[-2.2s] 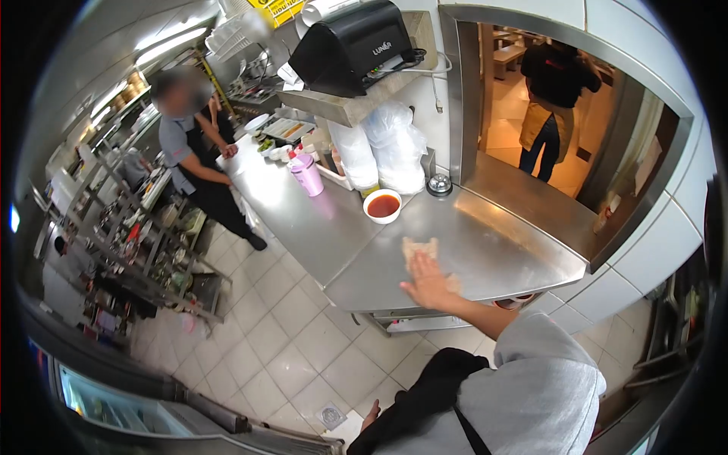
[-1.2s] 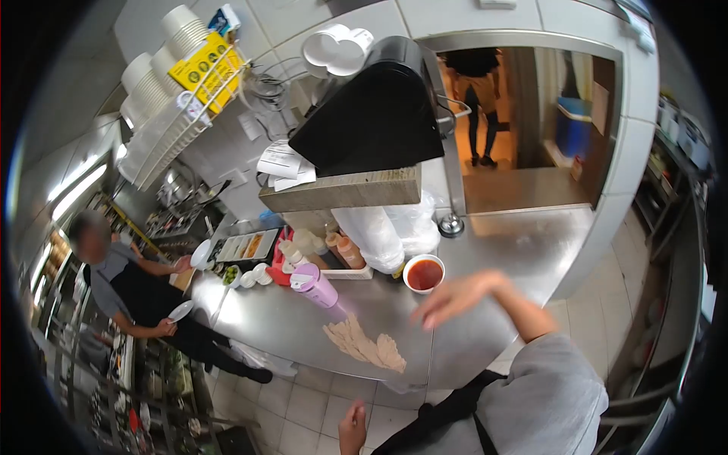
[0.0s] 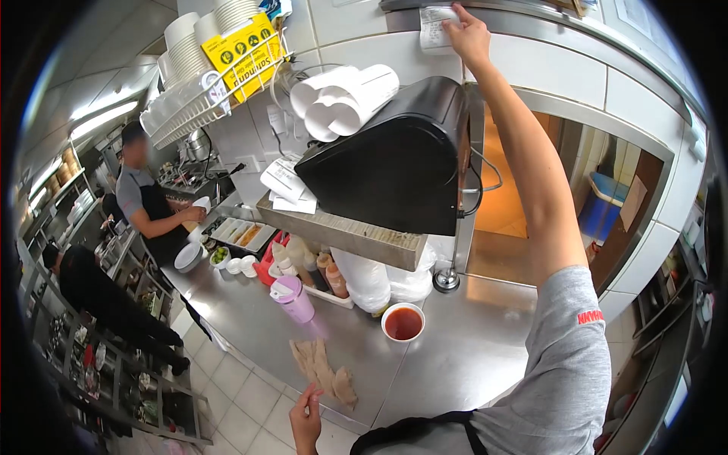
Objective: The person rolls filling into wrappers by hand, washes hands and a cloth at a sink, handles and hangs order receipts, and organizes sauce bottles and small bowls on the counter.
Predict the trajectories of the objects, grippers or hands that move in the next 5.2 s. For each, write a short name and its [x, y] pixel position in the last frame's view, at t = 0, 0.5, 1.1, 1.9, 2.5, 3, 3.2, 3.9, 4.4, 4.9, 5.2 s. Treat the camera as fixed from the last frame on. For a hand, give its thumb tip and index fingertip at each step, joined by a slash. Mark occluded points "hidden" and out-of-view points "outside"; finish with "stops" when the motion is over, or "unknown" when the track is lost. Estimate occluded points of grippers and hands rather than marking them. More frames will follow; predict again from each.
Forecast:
curled white receipt strip: [341, 100] [341, 100] [360, 73] [281, 45] [294, 106] [377, 14] [168, 139] [259, 383] [335, 359] [308, 375] [336, 360]
white order receipt: hidden hidden hidden hidden hidden [550, 130] [520, 207] [484, 227] [528, 275] [559, 355] [568, 352]
left hand: [315, 396]/[312, 385] [293, 396]/[293, 387] [226, 121]/[235, 91] [284, 3]/outside outside outside [113, 147]/[83, 103] [297, 399]/[240, 373] [337, 372]/[314, 346] [321, 382]/[296, 361] [346, 366]/[322, 346]
right hand: [450, 23]/[457, 6] outside [423, 37]/[413, 27] [325, 15]/outside outside [572, 107]/[563, 95] [514, 204]/[513, 190] [469, 248]/[468, 242] [493, 255]/[497, 248] [516, 374]/[531, 369] [531, 375]/[533, 370]

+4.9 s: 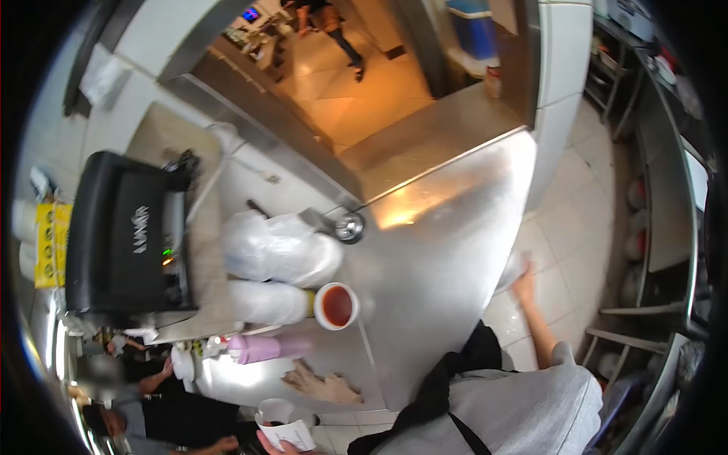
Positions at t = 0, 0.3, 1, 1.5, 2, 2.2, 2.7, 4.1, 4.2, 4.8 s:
curled white receipt strip: [282, 428] [286, 408] [353, 390] [356, 390] [374, 356] [383, 353] [387, 348] [393, 338] [386, 337] [365, 359]
white order receipt: [511, 271] [516, 276] [367, 160] [346, 123] [345, 121] [346, 123] [184, 328] [184, 328] [184, 328] hidden
white order receipt: hidden hidden hidden hidden hidden hidden hidden [449, 347] [439, 347] [326, 129]
left hand: [283, 437]/[261, 428] [283, 418]/[263, 408] [354, 416]/[324, 404] [371, 407]/[350, 391] [393, 379]/[396, 364] [395, 373]/[400, 362] [401, 367]/[403, 355] [403, 361]/[379, 352] [399, 360]/[372, 349] [383, 369]/[351, 354]
right hand: [496, 264]/[510, 246] [512, 259]/[511, 250] [374, 143]/[378, 139] [357, 107]/[366, 106] [360, 103]/[368, 102] [360, 103]/[368, 104] [386, 279]/[403, 291] [450, 343]/[449, 338] [442, 344]/[442, 339] [355, 167]/[362, 154]

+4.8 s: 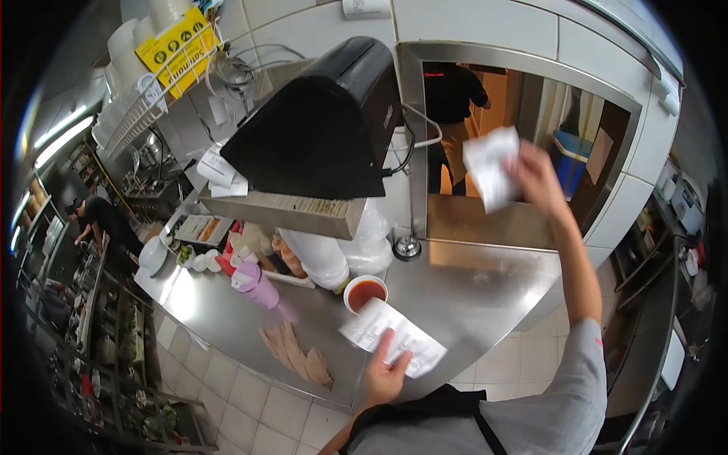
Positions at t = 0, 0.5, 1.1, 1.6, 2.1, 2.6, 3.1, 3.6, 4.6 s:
curled white receipt strip: [392, 338] [401, 357] [398, 358] [396, 343] [394, 360] [394, 368] [404, 388] [371, 407] [366, 399]
white order receipt: [493, 168] outside outside hidden hidden hidden hidden hidden hidden
left hand: [404, 353]/[382, 329] [408, 365]/[386, 341] [400, 361]/[389, 342] [402, 358]/[392, 334] [388, 374]/[380, 351] [385, 365]/[388, 360] [388, 377]/[396, 363] [346, 404]/[344, 396] [342, 396]/[343, 391]
right hand: [496, 198]/[498, 195] outside outside [423, 322]/[425, 345] [400, 341]/[397, 344] [424, 313]/[422, 309] [407, 387]/[400, 384] [353, 407]/[352, 403] [377, 386]/[384, 379]

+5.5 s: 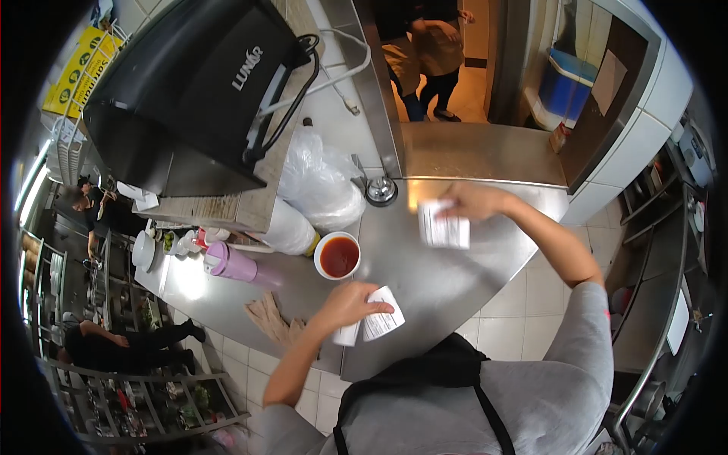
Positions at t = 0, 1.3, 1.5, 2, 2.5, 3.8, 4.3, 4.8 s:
curled white receipt strip: [375, 316] [306, 311] [275, 356] [211, 402] [161, 356] [99, 307] [65, 323] [67, 324]
white order receipt: [444, 224] [458, 136] hidden hidden hidden hidden hidden hidden
white order receipt: hidden [289, 296] [247, 336] [194, 399] [168, 370] [97, 315] [54, 331] hidden
left hand: [391, 311]/[378, 305] [276, 309]/[286, 299] [240, 348]/[247, 337] [195, 405]/[196, 399] [166, 371]/[168, 367] [97, 316]/[99, 316] [53, 333]/[53, 334] unknown
right hand: [442, 219]/[445, 211] [354, 343]/[357, 318] [289, 380]/[288, 354] [210, 395]/[214, 397] [158, 355]/[158, 355] [100, 304]/[98, 304] [67, 320]/[63, 322] [69, 321]/[66, 324]

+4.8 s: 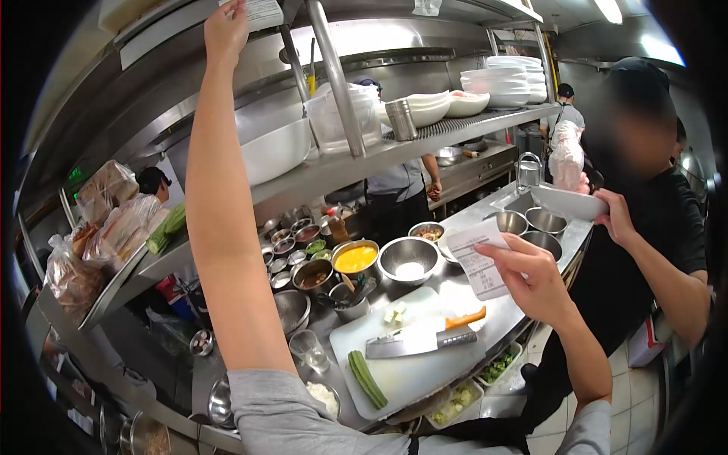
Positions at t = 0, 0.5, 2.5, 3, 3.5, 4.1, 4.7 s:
curled white receipt strip: [482, 258] [423, 120] hidden hidden hidden hidden hidden
white order receipt: [257, 13] [385, 3] hidden hidden hidden hidden hidden
left hand: [239, 8]/[239, 0] outside unknown
right hand: [503, 270]/[480, 248] [444, 90]/[425, 107] unknown

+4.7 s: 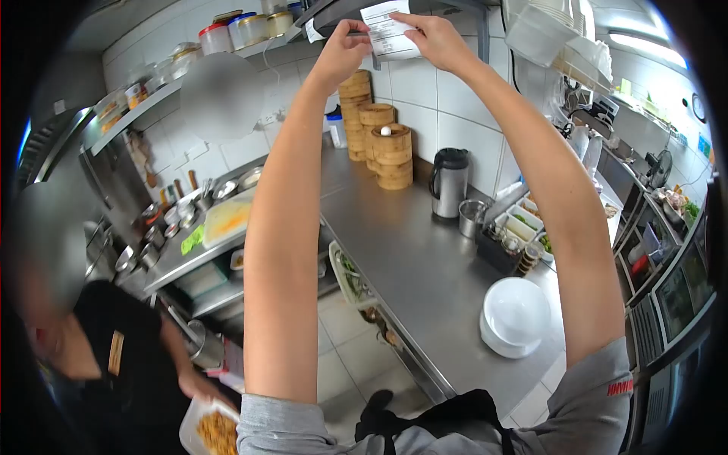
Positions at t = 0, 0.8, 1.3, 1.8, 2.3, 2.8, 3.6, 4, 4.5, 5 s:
beige wiping cloth: [610, 209] [610, 209] [610, 209] [610, 209] [610, 209] [610, 209] [610, 209] [603, 215] [610, 207] [593, 223]
curled white receipt strip: [390, 31] [351, 8] [362, 20] hidden hidden hidden hidden hidden hidden hidden
left hand: [369, 45]/[363, 28] [333, 17]/[340, 6] [218, 108]/[233, 82] [658, 347]/[686, 287] [673, 249]/[683, 225] [684, 211]/[689, 196] [671, 163]/[671, 151] [664, 153]/[663, 147] [612, 209]/[610, 207] [586, 222]/[583, 221]
right hand: [404, 30]/[388, 14] [344, 0]/outside [701, 271]/[706, 246] unknown

